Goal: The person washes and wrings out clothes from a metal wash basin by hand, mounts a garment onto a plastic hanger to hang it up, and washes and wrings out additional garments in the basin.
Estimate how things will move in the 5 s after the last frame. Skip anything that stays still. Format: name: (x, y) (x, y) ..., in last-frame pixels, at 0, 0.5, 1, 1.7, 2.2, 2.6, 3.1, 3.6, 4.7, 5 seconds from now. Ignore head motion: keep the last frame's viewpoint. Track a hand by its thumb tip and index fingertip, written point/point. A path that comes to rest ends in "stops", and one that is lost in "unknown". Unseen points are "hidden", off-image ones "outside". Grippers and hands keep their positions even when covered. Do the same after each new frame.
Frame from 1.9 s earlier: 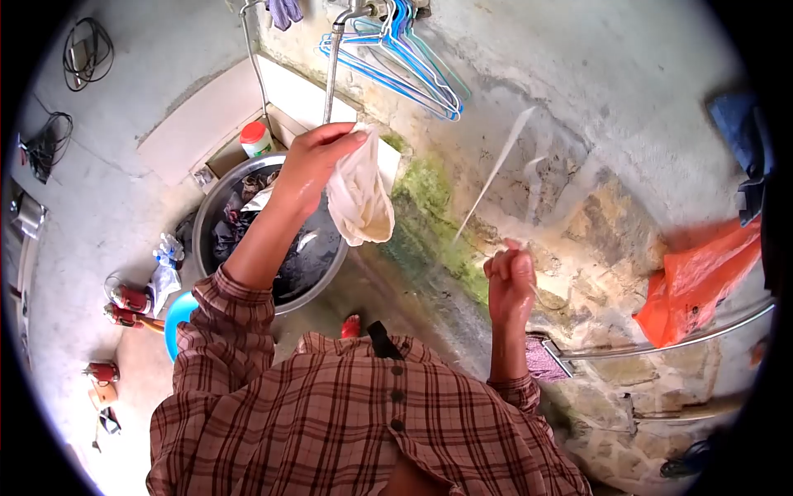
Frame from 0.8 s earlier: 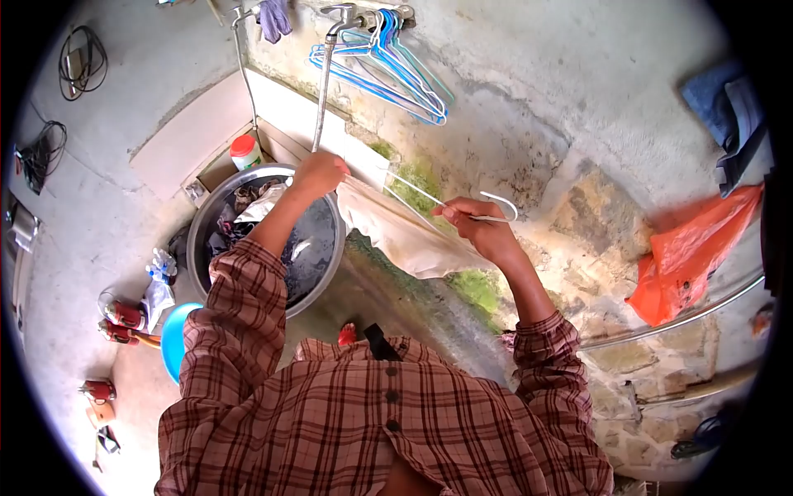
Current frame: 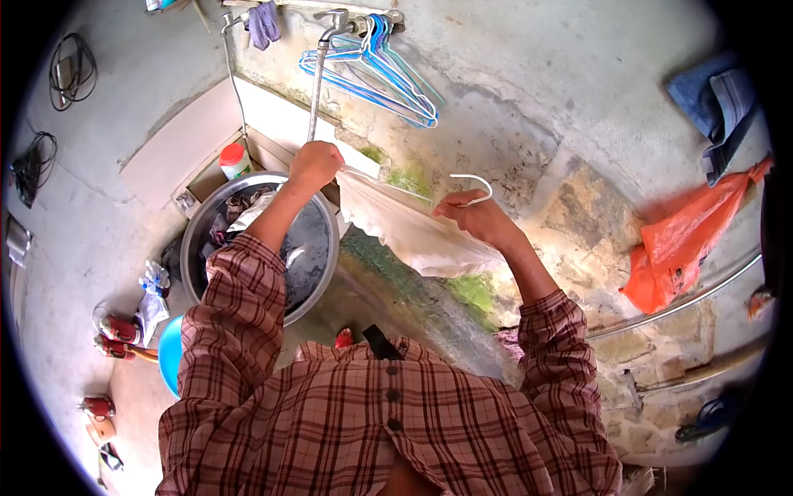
cream underpants: (409, 232) (421, 226) (435, 216) (428, 215) (437, 232) (444, 226) (449, 231) (432, 223) (431, 231) (443, 249)
white hanger: (440, 205) (446, 190) (458, 180) (460, 195) (473, 194) (461, 195) (460, 186) (443, 159) (449, 152) (449, 165)
left hand: (336, 160)/(338, 163) (341, 143)/(344, 146) (360, 139)/(360, 142) (354, 156)/(358, 158) (353, 167)/(347, 172) (376, 165)/(368, 169) (436, 192)/(434, 165) (431, 174)/(441, 158) (454, 150)/(439, 139) (471, 122)/(440, 54)
right hand: (440, 208)/(439, 214) (456, 195)/(452, 204) (465, 188)/(461, 195) (466, 203)/(470, 210) (475, 198)/(481, 211) (464, 195)/(471, 209) (466, 188)/(466, 199) (525, 212)/(537, 193) (516, 211)/(520, 206) (530, 214)/(534, 215)

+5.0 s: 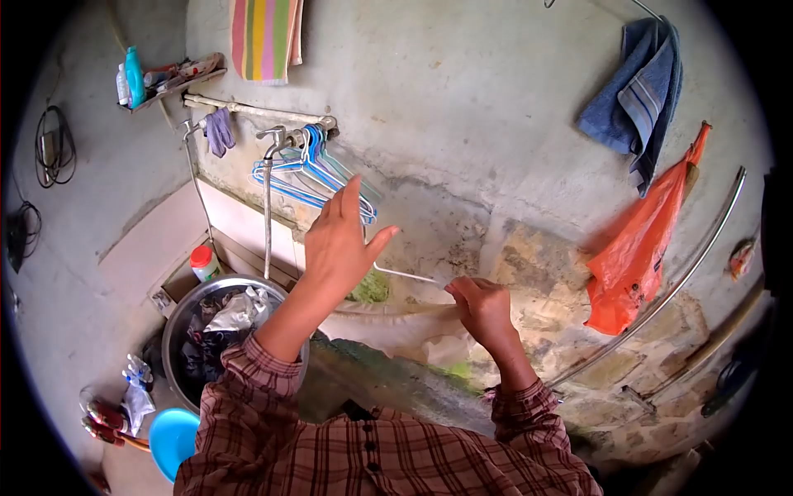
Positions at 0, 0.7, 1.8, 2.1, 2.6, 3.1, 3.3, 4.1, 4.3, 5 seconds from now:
cream underpants: (396, 332) (396, 326) (505, 133) (493, 128) (495, 161) stops
white hanger: (374, 267) (380, 247) (564, 45) (543, 25) (516, 57) hidden hidden hidden hidden hidden
left hand: (385, 229)/(350, 178) (384, 198)/(361, 196) (326, 300)/(323, 294) (332, 326)/(329, 320) (328, 371)/(323, 366) (314, 442)/(309, 441) (295, 438)/(292, 438) (237, 393)/(214, 378) (244, 400)/(222, 383) (231, 387)/(219, 379)
right hand: (455, 290)/(458, 291) (457, 290)/(458, 290) (611, 122)/(611, 127) (593, 87)/(594, 93) (540, 183)/(544, 166) (366, 396)/(358, 388) (320, 386)/(314, 375) (259, 393)/(258, 386) (249, 349)/(247, 348) (239, 336)/(238, 332)

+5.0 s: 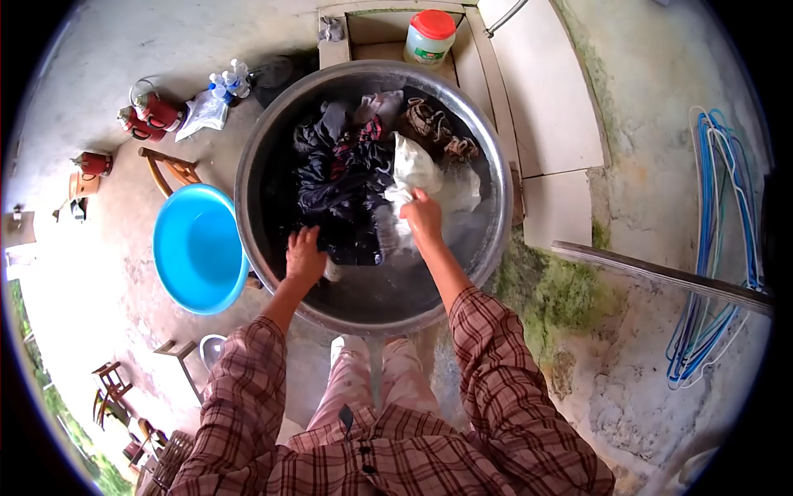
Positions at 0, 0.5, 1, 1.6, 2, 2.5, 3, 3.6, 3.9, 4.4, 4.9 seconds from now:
large white garment: (421, 186) (362, 185) (346, 206) (334, 193) (327, 197) (322, 225) (326, 230) (316, 244) (327, 250) stops
brown leopard-print garment: (434, 126) (434, 126) (434, 126) (434, 126) (434, 126) (434, 126) (411, 242) (415, 143) (400, 138) stops
black garment: (347, 198) (347, 198) (347, 198) (347, 198) (347, 198) (347, 198) (347, 198) (347, 198) (335, 161) (378, 185) (398, 192)
left hand: (322, 252)/(314, 226) (315, 193)/(321, 189) (271, 183)/(271, 178) (321, 213)/(341, 220) (317, 220)/(332, 230) (295, 246)/(269, 219) (319, 231)/(323, 203) (306, 278)/(313, 266) (338, 291)/(329, 268) (351, 285)/(337, 283) (286, 205)/(270, 179)
right hand: (402, 206)/(405, 195) (294, 214)/(302, 186) (429, 252)/(442, 224) (337, 258)/(340, 250) (320, 244)/(345, 261) (439, 211)/(464, 197) (429, 229)/(431, 229) (455, 122)/(448, 115) (337, 188)/(347, 163) (419, 159)/(415, 157) (390, 234)/(415, 198)

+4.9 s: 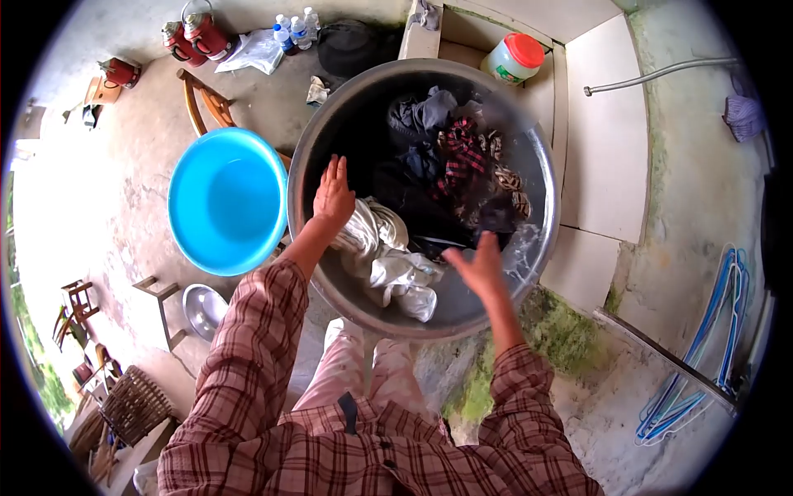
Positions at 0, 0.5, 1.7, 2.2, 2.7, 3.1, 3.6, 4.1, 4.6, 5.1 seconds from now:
large white garment: (382, 254) (396, 260) (470, 202) (461, 181) stops
navy underpants with pale trim: hidden (390, 191) (349, 199) (432, 254) (430, 263) (424, 274) (437, 273) (417, 279) (436, 271) (414, 293)
black garment: (483, 221) (513, 171) stops
left hand: (351, 188)/(343, 156) (371, 216)/(355, 199) (353, 165)/(360, 160) (420, 230)/(433, 235) (422, 265)/(407, 261) (412, 237)/(438, 248) (423, 260)/(414, 256) (404, 244)/(436, 260) (418, 273)/(413, 261) (411, 262)/(435, 277)
right hand: (451, 252)/(484, 225) (434, 236)/(435, 224) (505, 153)/(524, 124) (469, 252)/(458, 247) (448, 279)/(453, 269) (432, 296)/(438, 280) (468, 266)/(477, 268) (413, 305)/(413, 292) (477, 273)/(487, 275) (407, 302)/(417, 305)

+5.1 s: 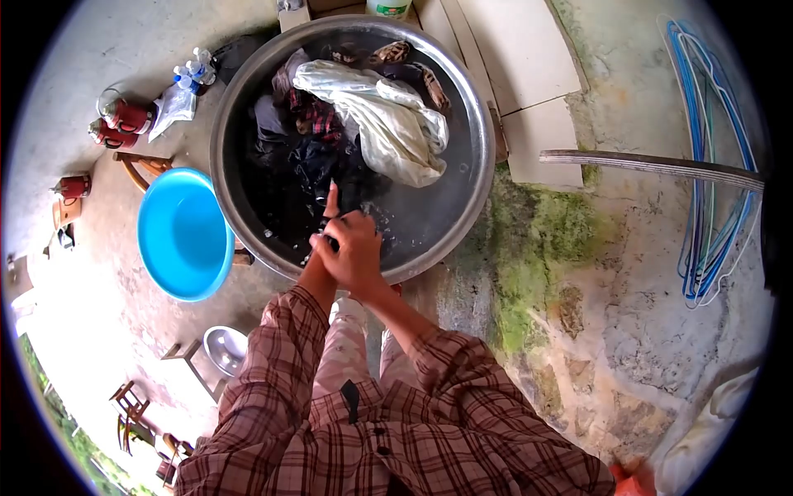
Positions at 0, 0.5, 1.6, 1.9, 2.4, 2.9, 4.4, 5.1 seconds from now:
navy underpants with pale trim: (332, 226) (378, 222) (357, 205) (354, 210) (362, 215) (350, 220) (360, 219) (358, 218)
left hand: (322, 199)/(353, 204) (363, 207)/(354, 210) (323, 209)/(355, 202) (340, 204)/(359, 201) (346, 209)/(363, 214) (336, 200)/(354, 199) (315, 225)/(299, 208) (293, 202)/(291, 210)
right hand: (323, 235)/(335, 234) (393, 202)/(410, 187) (355, 226)/(368, 194) (349, 216)/(361, 217) (367, 215)/(378, 199) (350, 206)/(361, 203) (401, 222)/(411, 210) (420, 194)/(424, 203)

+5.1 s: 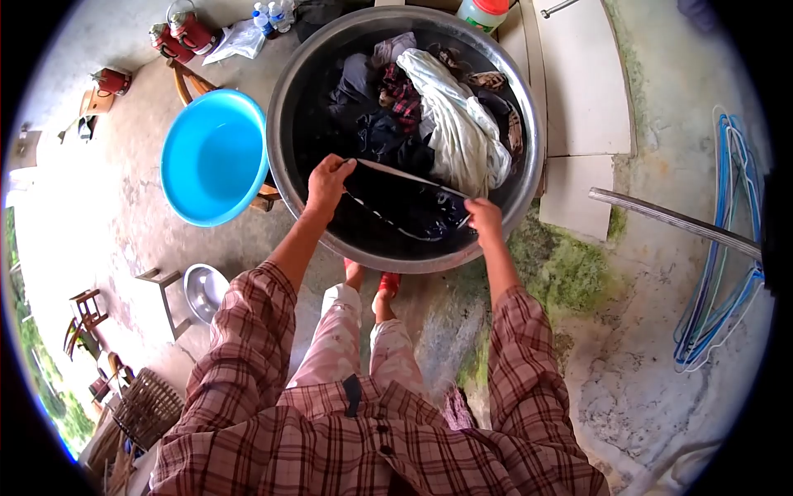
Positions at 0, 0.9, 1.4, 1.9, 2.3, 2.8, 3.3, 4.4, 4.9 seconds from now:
navy underpants with pale trim: (406, 201) (425, 193) (395, 208) (392, 174) (400, 205) (399, 210) (421, 146) (413, 185) (380, 180)
left hand: (355, 161)/(349, 168) (360, 163)/(344, 164) (368, 187)/(372, 198) (370, 127)/(383, 125) (342, 218)/(354, 206) (363, 224)/(365, 214) (324, 149)/(319, 141) (355, 122)/(342, 115) (364, 155)/(370, 131)
right hand: (467, 200)/(466, 210) (495, 207)/(503, 190) (414, 202)/(410, 196) (418, 231)/(416, 222) (468, 233)/(465, 232) (434, 222)/(437, 225) (519, 188)/(527, 187) (488, 206)/(492, 196) (411, 214)/(415, 204)

